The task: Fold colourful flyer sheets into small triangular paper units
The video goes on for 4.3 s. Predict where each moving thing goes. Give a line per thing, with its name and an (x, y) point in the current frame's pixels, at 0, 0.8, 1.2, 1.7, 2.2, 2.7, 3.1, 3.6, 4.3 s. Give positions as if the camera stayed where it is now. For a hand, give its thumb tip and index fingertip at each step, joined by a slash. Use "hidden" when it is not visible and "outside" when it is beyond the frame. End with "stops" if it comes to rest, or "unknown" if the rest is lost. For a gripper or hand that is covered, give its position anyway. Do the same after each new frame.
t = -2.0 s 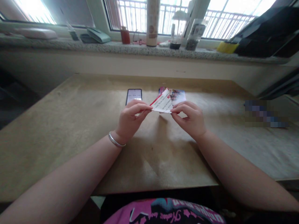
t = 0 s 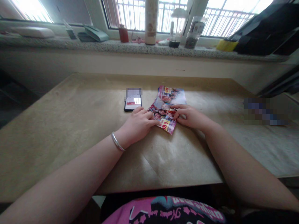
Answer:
left hand: (153, 124)/(159, 124) (158, 136)/(165, 130) (160, 141)/(169, 131) (161, 140)/(169, 132) (159, 142)/(171, 137) (159, 140)/(169, 137) (159, 140)/(168, 136) (160, 141)/(169, 129) (160, 141)/(167, 131)
right hand: (176, 119)/(175, 121) (177, 122)/(173, 123) (175, 123)/(171, 125) (174, 125)/(171, 126) (173, 125)/(171, 127) (170, 125)/(170, 126) (173, 121)/(171, 121) (172, 119)/(172, 121) (171, 116)/(170, 116)

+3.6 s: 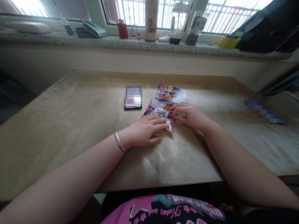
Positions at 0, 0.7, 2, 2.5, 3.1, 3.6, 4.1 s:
right hand: (173, 117)/(173, 119) (171, 114)/(170, 114) (172, 121)/(170, 122) (171, 119)/(168, 119) (171, 115)/(168, 115) (171, 110)/(170, 109) (170, 108)/(174, 107)

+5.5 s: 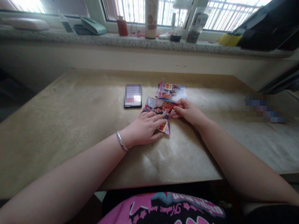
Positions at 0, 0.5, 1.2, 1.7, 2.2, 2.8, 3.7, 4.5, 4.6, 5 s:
left hand: (163, 134)/(166, 123) (164, 134)/(167, 123) (162, 130)/(164, 125) (159, 116)/(161, 113) (158, 114)/(156, 113) (157, 115)/(156, 110) (162, 130)/(164, 125) (165, 135)/(167, 125) stops
right hand: (170, 109)/(175, 107) (169, 111)/(173, 110) (166, 110)/(168, 105) (169, 107)/(169, 108) (169, 112)/(166, 107) (169, 117)/(171, 121) (171, 123)/(170, 125) (172, 119)/(171, 120) (173, 114)/(171, 116) (171, 112)/(171, 112)

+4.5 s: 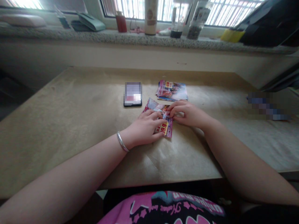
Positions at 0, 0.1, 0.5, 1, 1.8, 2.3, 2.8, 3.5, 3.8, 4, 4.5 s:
left hand: (165, 133)/(167, 123) (165, 134)/(167, 123) (165, 134)/(167, 123) (166, 133)/(166, 121) (164, 134)/(165, 105) (165, 134)/(166, 103) (167, 143)/(167, 103) (160, 125)/(163, 97) (163, 130)/(162, 95) (164, 132)/(162, 96) (164, 135)/(165, 103)
right hand: (173, 117)/(171, 119) (173, 113)/(171, 114) (172, 111)/(171, 111) (170, 106)/(172, 98) (169, 111)/(174, 110) (171, 118)/(171, 114) (170, 120)/(171, 118) (168, 111)/(171, 110) (168, 109)/(170, 110) (167, 109)/(171, 110) (167, 107)/(173, 108)

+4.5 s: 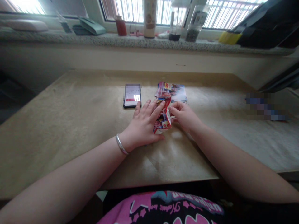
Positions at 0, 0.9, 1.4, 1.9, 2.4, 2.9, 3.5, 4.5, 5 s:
folded colourful flyer sheet: (163, 116) (159, 111) (160, 114) (158, 113) (156, 113) (155, 115) (154, 121) stops
left hand: (163, 136)/(163, 104) (157, 120)/(160, 121) (159, 121)/(160, 103) (159, 122)/(158, 97) (161, 121)/(157, 108) (161, 118)/(157, 111) (159, 113)/(158, 112) (158, 112)/(158, 113) (159, 113)/(156, 114)
right hand: (166, 108)/(171, 110) (165, 110)/(171, 109) (165, 113)/(169, 111) (165, 114)/(169, 113) (165, 113)/(163, 111) (162, 118)/(160, 115) (163, 116)/(162, 117) (164, 115)/(162, 115) (165, 114)/(164, 116)

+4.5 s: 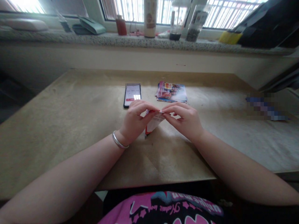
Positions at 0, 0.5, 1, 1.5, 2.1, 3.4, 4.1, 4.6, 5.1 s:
folded colourful flyer sheet: (155, 120) (157, 120) (159, 118) (160, 116) (161, 106) (162, 112) (162, 113) (164, 116) (164, 117)
left hand: (159, 112)/(158, 113) (159, 113)/(157, 114) (155, 111)/(155, 111) (155, 111)/(155, 111) (159, 112)/(160, 112) (158, 110)/(158, 110) (160, 113)/(156, 115) (160, 115)/(155, 118) (160, 116)/(155, 119)
right hand: (164, 115)/(162, 115) (166, 114)/(165, 116) (167, 113)/(167, 114) (169, 112)/(169, 113) (167, 116)/(164, 117) (167, 109)/(167, 111) (163, 113)/(162, 114) (163, 115)/(164, 116) (161, 116)/(164, 117)

